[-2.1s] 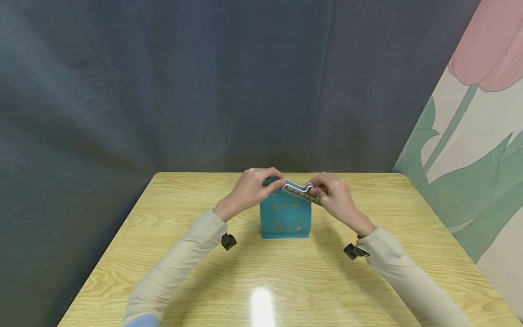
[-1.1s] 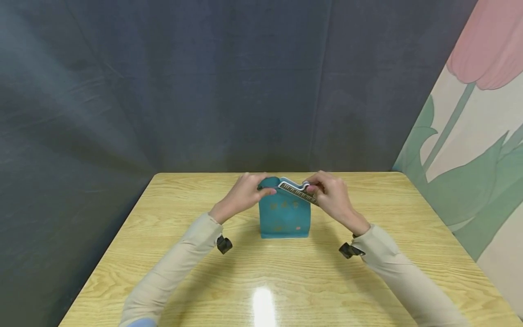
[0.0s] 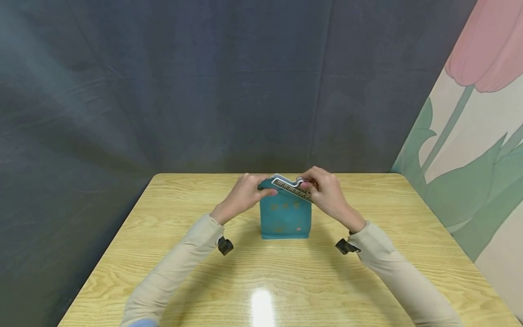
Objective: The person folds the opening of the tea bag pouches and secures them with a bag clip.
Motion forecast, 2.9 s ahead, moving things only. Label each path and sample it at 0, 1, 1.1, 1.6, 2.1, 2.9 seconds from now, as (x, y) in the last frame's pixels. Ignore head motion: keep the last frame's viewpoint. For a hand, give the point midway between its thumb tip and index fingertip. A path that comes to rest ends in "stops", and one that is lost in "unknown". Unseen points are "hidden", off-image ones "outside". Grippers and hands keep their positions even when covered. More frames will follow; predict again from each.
left hand: (283, 189) (283, 190) (283, 190) (278, 192) (275, 192) (268, 195)
right hand: (306, 182) (305, 183) (305, 184) (305, 185) (307, 187) (314, 191)

